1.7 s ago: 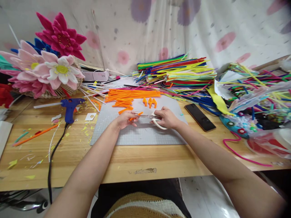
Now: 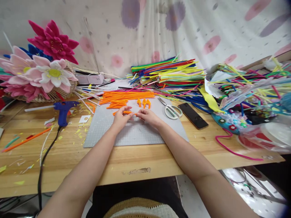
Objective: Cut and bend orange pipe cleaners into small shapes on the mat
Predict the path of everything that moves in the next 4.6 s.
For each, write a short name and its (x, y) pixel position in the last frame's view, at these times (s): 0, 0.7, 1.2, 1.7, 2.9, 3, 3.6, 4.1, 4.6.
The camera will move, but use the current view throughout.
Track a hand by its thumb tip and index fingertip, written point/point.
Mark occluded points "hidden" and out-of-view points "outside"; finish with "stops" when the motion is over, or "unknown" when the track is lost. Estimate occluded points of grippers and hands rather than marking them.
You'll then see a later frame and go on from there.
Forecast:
left hand: (136, 114)/(132, 109) (135, 111)/(131, 110) (136, 108)/(132, 110) (135, 107)/(134, 109) (134, 107)/(131, 110) (133, 108)/(131, 111) stops
right hand: (135, 113)/(138, 116) (133, 117)/(134, 118) (132, 114)/(133, 117) (132, 112)/(132, 116) (132, 113)/(133, 116) (132, 112)/(132, 115) (133, 111)/(136, 115) (131, 114)/(132, 117) (133, 112)/(134, 117)

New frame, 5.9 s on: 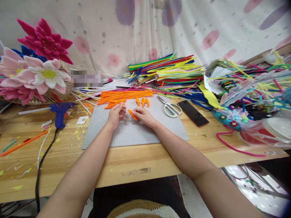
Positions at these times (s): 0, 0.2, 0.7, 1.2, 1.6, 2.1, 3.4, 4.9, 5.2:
short bent orange pipe cleaner: (132, 114) (134, 111) (131, 109) stops
left hand: (125, 103)/(126, 108) (134, 110)/(132, 111) (134, 110)/(131, 112) (135, 110)/(131, 112) (135, 111)/(133, 112) (134, 110)/(132, 111) stops

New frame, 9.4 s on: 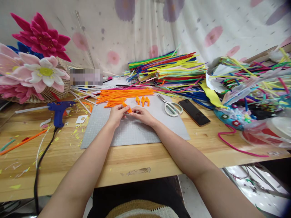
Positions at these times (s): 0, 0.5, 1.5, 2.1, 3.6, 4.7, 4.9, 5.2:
left hand: (132, 107)/(128, 109) (135, 107)/(129, 112) (133, 104)/(131, 111) (132, 105)/(131, 111) (132, 109)/(134, 112) (133, 109)/(133, 109) (131, 109)/(133, 105) (133, 108)/(134, 107)
right hand: (129, 113)/(130, 115) (130, 112)/(129, 116) (128, 112)/(129, 116) (127, 115)/(131, 120) (130, 121)/(130, 123) (135, 109)/(136, 112) (134, 109)/(134, 113) (134, 109)/(133, 112)

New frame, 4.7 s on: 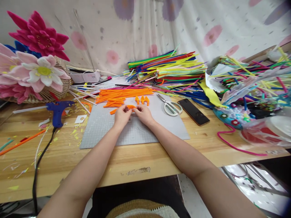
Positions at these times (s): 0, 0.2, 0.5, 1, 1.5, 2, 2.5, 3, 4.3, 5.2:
right hand: (134, 108)/(135, 112) (133, 109)/(134, 112) (133, 109)/(133, 111) (133, 108)/(132, 112) (134, 108)/(132, 112) (133, 109)/(131, 114) (133, 109)/(130, 112) (129, 112)/(130, 117) (129, 114)/(128, 119) (129, 110)/(129, 114)

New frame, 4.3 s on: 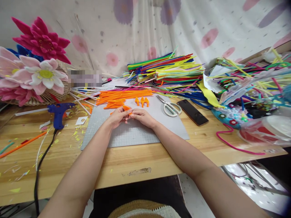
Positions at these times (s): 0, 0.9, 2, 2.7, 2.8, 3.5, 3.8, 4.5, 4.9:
left hand: (134, 110)/(131, 112) (134, 106)/(134, 109) (134, 106)/(133, 110) (132, 106)/(134, 108) (131, 105)/(133, 109) (128, 105)/(128, 108) (130, 108)/(127, 105) (128, 111)/(128, 110) (127, 109)/(126, 104)
right hand: (129, 116)/(128, 120) (130, 111)/(129, 116) (129, 113)/(129, 118) (129, 116)/(129, 120) (129, 116)/(128, 120) (130, 114)/(129, 114) (131, 114)/(130, 113) stops

